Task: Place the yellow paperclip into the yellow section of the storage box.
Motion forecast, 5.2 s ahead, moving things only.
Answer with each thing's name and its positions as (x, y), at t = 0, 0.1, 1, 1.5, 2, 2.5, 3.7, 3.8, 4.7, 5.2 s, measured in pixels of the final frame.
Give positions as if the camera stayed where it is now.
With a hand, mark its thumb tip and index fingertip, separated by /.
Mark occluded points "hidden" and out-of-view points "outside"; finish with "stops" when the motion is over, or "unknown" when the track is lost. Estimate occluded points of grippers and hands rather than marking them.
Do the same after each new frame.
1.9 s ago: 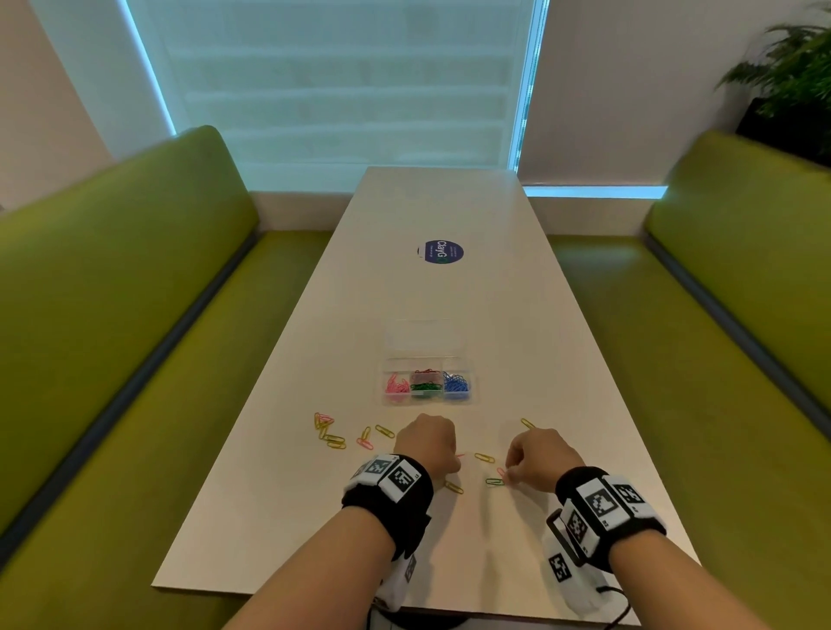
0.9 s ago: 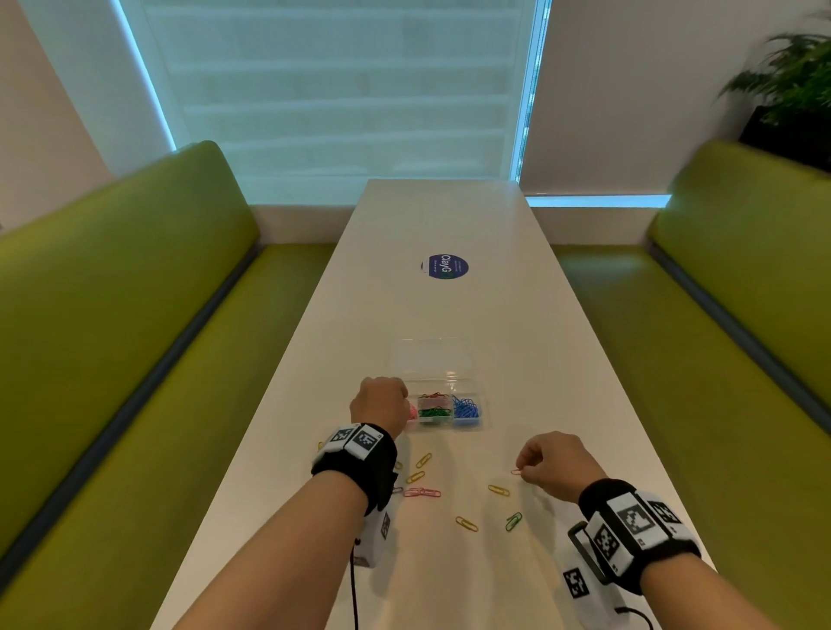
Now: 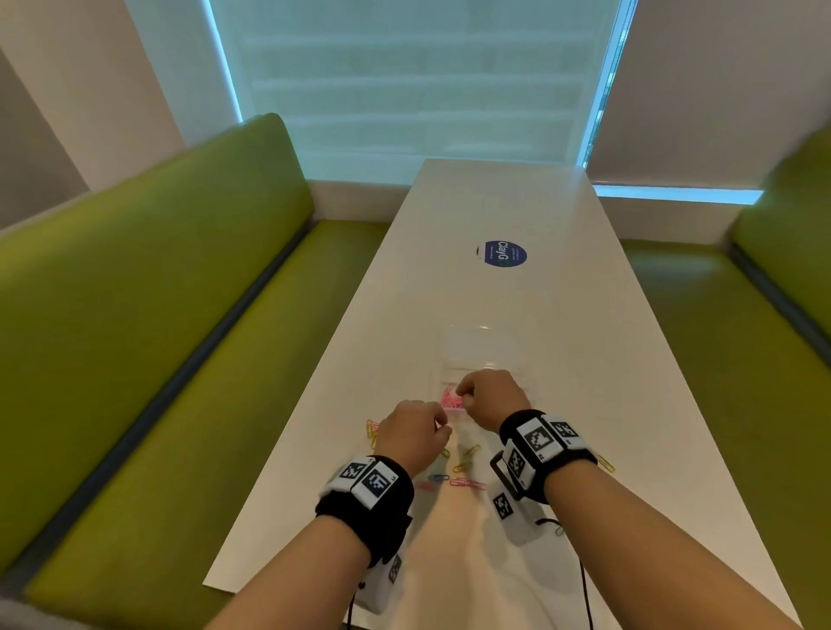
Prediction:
pink paperclip: (460, 482) (460, 482) hidden hidden (491, 457) (504, 456) (516, 443) (513, 441) hidden hidden
pink paperclip: (475, 485) (475, 485) hidden hidden (487, 479) (507, 466) (523, 450) (522, 455) (542, 445) (486, 412)
left hand: (447, 417)/(443, 410) (448, 426)/(446, 418) (483, 485)/(473, 477) (499, 468)/(489, 466) (487, 452)/(483, 453) (501, 449)/(502, 445) (515, 442)/(523, 438) (514, 439)/(520, 434) (457, 376)/(460, 378) (420, 375)/(427, 374)
right hand: (468, 389)/(455, 389) (466, 392)/(454, 389) (577, 447)/(566, 441) (615, 470)/(604, 462) (533, 468)/(530, 461) (506, 468)/(507, 466) (528, 458)/(509, 463) (526, 461)/(508, 464) (554, 434)/(542, 434) (494, 406)/(484, 407)

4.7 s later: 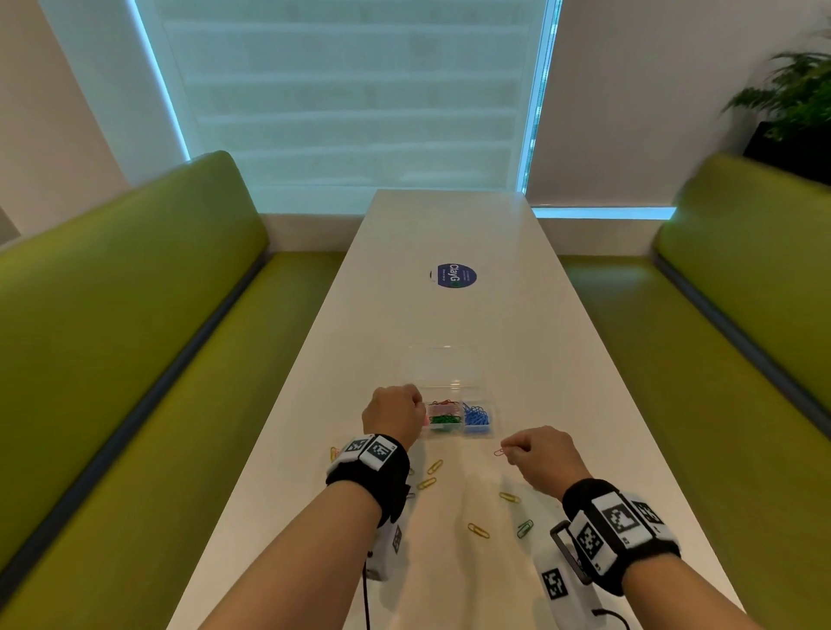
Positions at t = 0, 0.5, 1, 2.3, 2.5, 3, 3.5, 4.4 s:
pink paperclip: (499, 452) (445, 426) hidden hidden hidden hidden hidden hidden
left hand: (415, 394)/(419, 396) (380, 397)/(387, 396) (364, 441)/(369, 434) (371, 465)/(371, 463) (375, 463)/(377, 459) (375, 442)/(380, 439) (406, 397)/(411, 394) (340, 399)/(345, 392)
right hand: (508, 441)/(499, 441) (452, 419)/(444, 422) (422, 401)/(419, 397) (392, 500)/(395, 490) (385, 500)/(386, 492) (399, 509)/(406, 505) (441, 474)/(443, 474) (426, 396)/(415, 401)

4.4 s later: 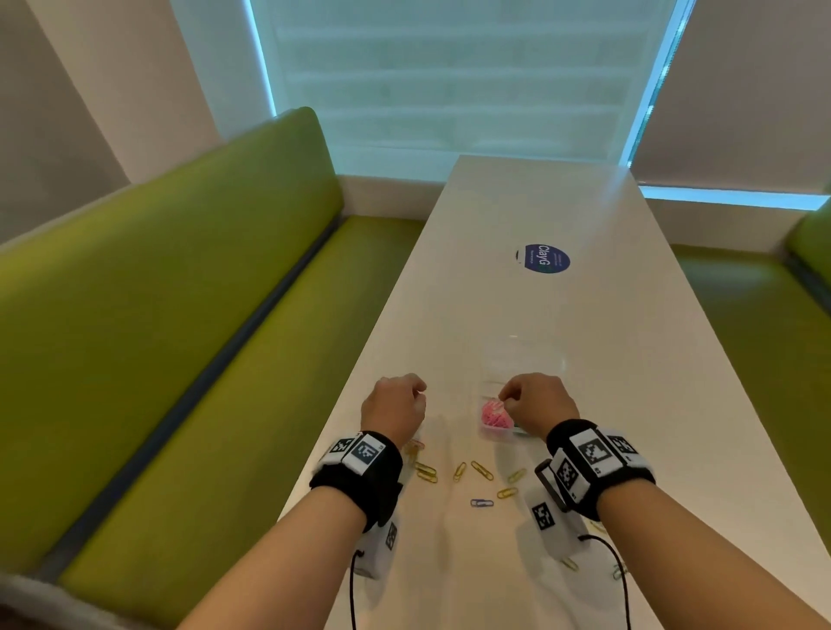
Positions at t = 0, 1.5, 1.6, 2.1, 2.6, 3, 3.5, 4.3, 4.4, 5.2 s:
left hand: (418, 385)/(423, 378) (486, 402)/(494, 403) (492, 400)/(500, 398) (510, 407)/(515, 404) (558, 465)/(552, 459) (552, 478)/(548, 470) (487, 457)/(485, 447) (479, 492)/(477, 488) (480, 490)/(480, 491) (552, 415)/(561, 417)
right hand: (513, 397)/(498, 399) (595, 439)/(582, 441) (612, 449)/(600, 448) (668, 502)/(655, 488) (618, 566)/(615, 549) (617, 556)/(628, 559) (573, 447)/(564, 447) (585, 426)/(570, 425) (600, 432)/(585, 432) (654, 479)/(638, 473)

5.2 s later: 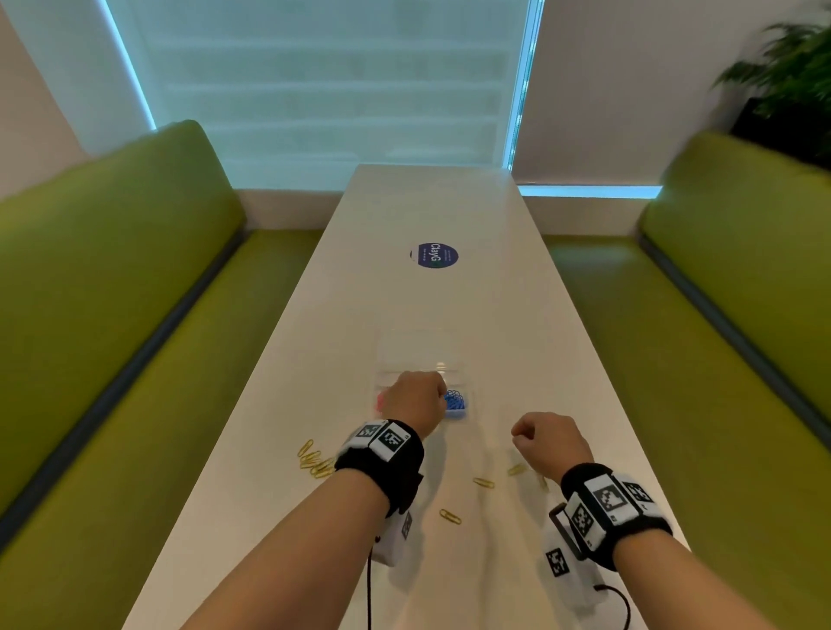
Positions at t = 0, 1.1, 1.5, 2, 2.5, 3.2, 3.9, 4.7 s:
yellow paperclip: (543, 480) (543, 480) (543, 481) (538, 481) (535, 481) (532, 479) (479, 394) hidden
left hand: (433, 391)/(443, 392) (505, 433)/(497, 421) (516, 466)/(505, 454) (512, 467)/(500, 465) (508, 469)/(498, 471) (419, 361)/(426, 359) (396, 347)/(402, 341) (409, 365)/(415, 358)
right hand: (521, 430)/(511, 429) (561, 462)/(562, 450) (545, 484)/(562, 482) (543, 481)/(554, 475) (545, 481)/(547, 470) (531, 479)/(538, 481) (487, 389)/(478, 390) (478, 369)/(464, 367)

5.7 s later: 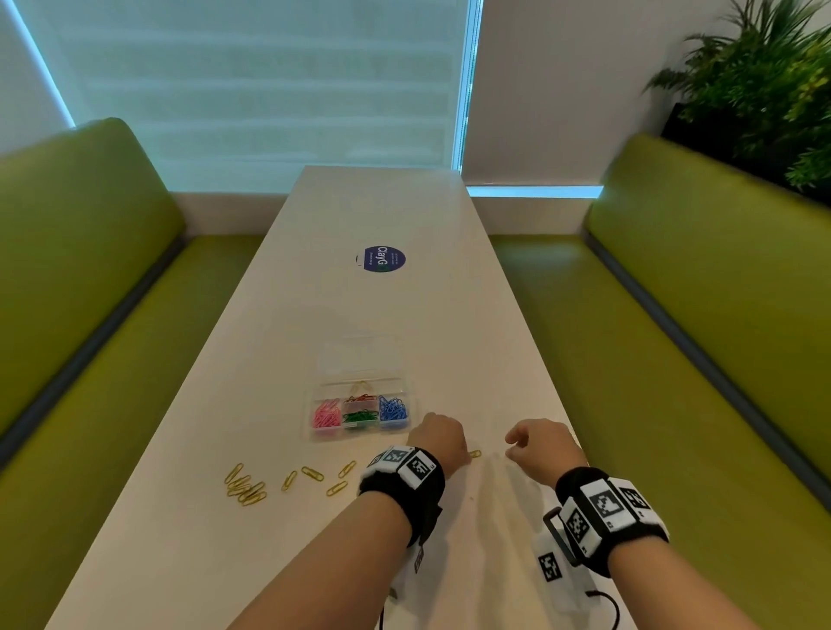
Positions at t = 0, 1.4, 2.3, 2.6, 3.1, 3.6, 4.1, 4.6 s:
yellow paperclip: hidden (422, 464) (412, 391) (386, 376) hidden hidden hidden hidden
left hand: (465, 451)/(455, 445) (358, 390)/(366, 389) (339, 371)/(355, 364) (335, 371)/(345, 365) (343, 381)/(350, 374) (366, 449)/(369, 437) (347, 483)/(333, 462) (342, 461)/(334, 452)
right hand: (510, 443)/(505, 435) (423, 460)/(426, 463) (418, 385)/(408, 385) (397, 367)/(385, 367) (386, 376)/(378, 373) (382, 488)/(391, 470) (384, 536)/(391, 529) (392, 536)/(397, 542)

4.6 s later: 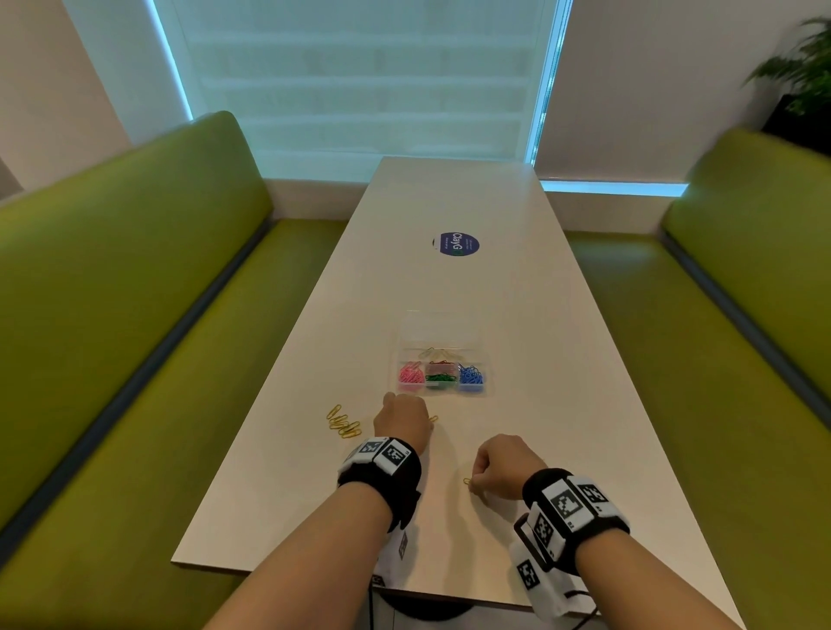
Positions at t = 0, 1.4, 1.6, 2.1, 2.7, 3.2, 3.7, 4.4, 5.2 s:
yellow paperclip: (432, 421) (432, 421) (432, 421) (432, 421) (432, 421) (420, 437) (434, 444) (458, 397) hidden
left hand: (426, 412)/(417, 406) (406, 337)/(412, 336) (418, 327)/(426, 326) (425, 336)/(435, 333) (402, 378)/(408, 377) (386, 406)/(391, 400) (389, 411)/(398, 402) (402, 407)/(393, 405) (408, 345)/(418, 342)
right hand: (470, 480)/(477, 483) (465, 339)/(455, 336) (470, 340)/(462, 339) (485, 342)/(477, 343) (427, 424)/(419, 413) (428, 434)/(424, 433) (443, 441)/(444, 443) (464, 400)/(471, 402) (480, 340)/(471, 341)

